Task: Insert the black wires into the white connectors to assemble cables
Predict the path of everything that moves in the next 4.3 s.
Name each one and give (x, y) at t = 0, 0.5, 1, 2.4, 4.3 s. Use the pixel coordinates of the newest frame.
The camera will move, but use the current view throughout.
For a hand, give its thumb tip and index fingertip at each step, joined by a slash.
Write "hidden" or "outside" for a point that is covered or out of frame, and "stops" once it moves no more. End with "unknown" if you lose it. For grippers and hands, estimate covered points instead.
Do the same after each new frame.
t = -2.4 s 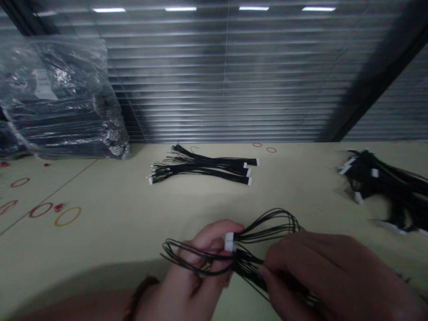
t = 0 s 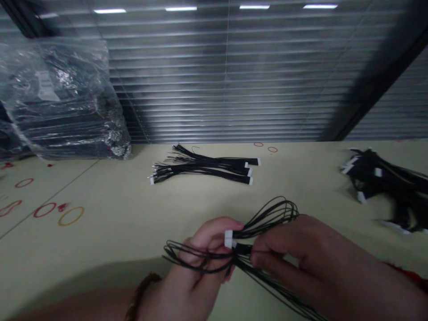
black wire harness with white connectors: (239, 251) (236, 236) (236, 240) (240, 251) (237, 240)
left hand: (230, 249)/(243, 232) (230, 223)/(230, 211) (227, 230)/(229, 215) (238, 244)/(244, 232) (228, 229)/(230, 215)
right hand: (263, 255)/(266, 282) (389, 200)/(343, 215) unknown

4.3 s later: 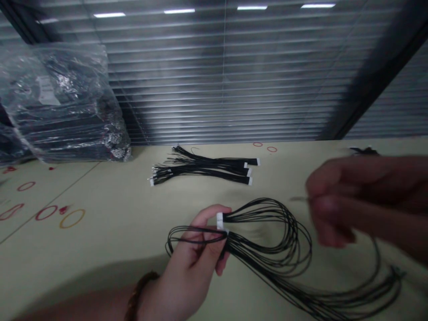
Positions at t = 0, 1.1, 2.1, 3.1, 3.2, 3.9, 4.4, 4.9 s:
black wire harness with white connectors: (235, 240) (242, 253) (241, 252) (242, 257) (242, 256) (242, 259) (244, 265) (239, 256)
left hand: (227, 229)/(229, 215) (232, 248)/(243, 231) (232, 246)/(242, 230) (236, 253)/(249, 242) (235, 252)/(248, 241) (238, 256)/(250, 249) (233, 261)/(247, 245) (229, 247)/(234, 231)
right hand: (304, 199)/(301, 211) (270, 240)/(270, 261) (267, 242)/(262, 259) (263, 245)/(254, 260) (265, 246)/(256, 264) (258, 252)/(253, 266) (266, 258)/(264, 289) unknown

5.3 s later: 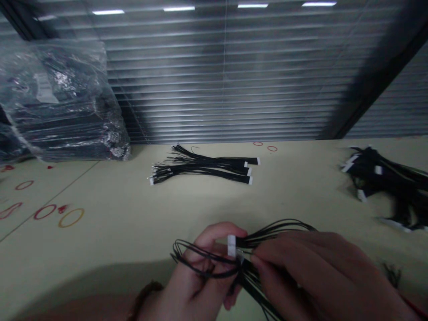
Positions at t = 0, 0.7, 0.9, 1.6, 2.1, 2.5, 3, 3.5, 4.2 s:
black wire harness with white connectors: (244, 264) (241, 267) (242, 270) (244, 273) (246, 275) (247, 277) (245, 269) stops
left hand: (235, 256)/(244, 241) (237, 262)/(248, 243) (239, 264)/(247, 245) (235, 265)/(244, 250) (238, 268)/(248, 250) (241, 271)/(251, 247) (234, 257)/(244, 235) (237, 264)/(247, 243) (235, 266)/(247, 245)
right hand: (239, 264)/(248, 257) (262, 269)/(250, 270) (267, 285)/(247, 274) (267, 254)/(258, 271) (269, 260)/(256, 277) unknown

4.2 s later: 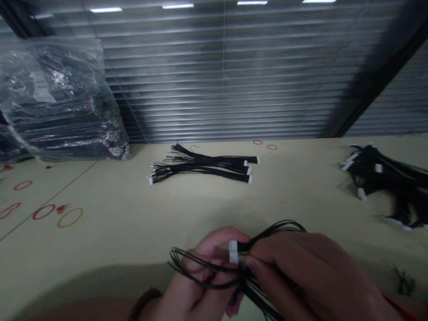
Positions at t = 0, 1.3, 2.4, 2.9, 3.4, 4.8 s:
black wire harness with white connectors: (244, 271) (244, 259) (241, 252) (236, 244) (236, 250) (238, 248)
left hand: (236, 266)/(248, 245) (238, 253)/(242, 233) (236, 245)/(240, 227) (227, 235)/(231, 219) (225, 244)/(236, 228) (227, 238)/(233, 221)
right hand: (261, 258)/(253, 275) (265, 258)/(254, 266) (256, 244)/(251, 227) (271, 201)/(269, 182) (251, 262)/(247, 289) (305, 216)/(300, 231)

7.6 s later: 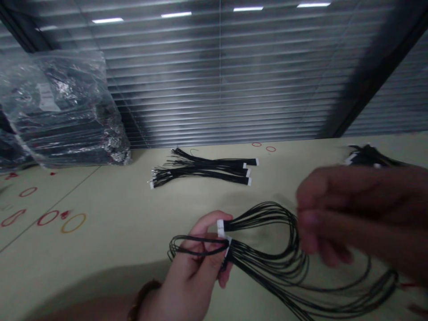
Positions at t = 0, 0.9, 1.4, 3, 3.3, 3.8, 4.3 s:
black wire harness with white connectors: (237, 247) (238, 252) (233, 238) (232, 240) (235, 247) (236, 251) (240, 252)
left hand: (228, 239)/(233, 224) (226, 244)/(234, 229) (224, 229)/(225, 216) (223, 229)/(223, 215) (226, 237)/(226, 222) (227, 241)/(230, 227) (228, 244)/(234, 226)
right hand: (294, 213)/(302, 229) (267, 245)/(262, 259) (286, 243)/(279, 244) (318, 178)/(298, 204) (267, 243)/(263, 253) (267, 244)/(262, 255) (274, 243)/(256, 243)

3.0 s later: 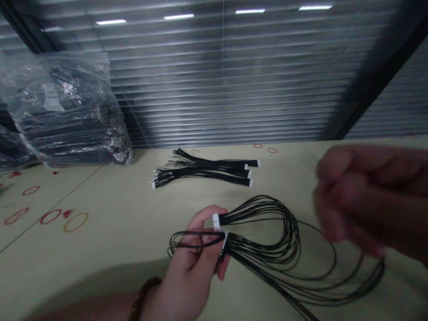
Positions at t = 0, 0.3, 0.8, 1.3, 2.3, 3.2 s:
black wire harness with white connectors: (234, 241) (237, 248) (238, 252) (242, 253) (236, 245) (238, 248)
left hand: (225, 230)/(225, 216) (227, 238)/(228, 223) (228, 242)/(232, 228) (230, 244)/(235, 227) (226, 236)/(232, 222) (227, 238)/(232, 225)
right hand: (320, 181)/(300, 206) (269, 244)/(265, 254) (268, 246)/(263, 256) (276, 245)/(258, 244) (252, 262)/(247, 285) (305, 205)/(300, 229)

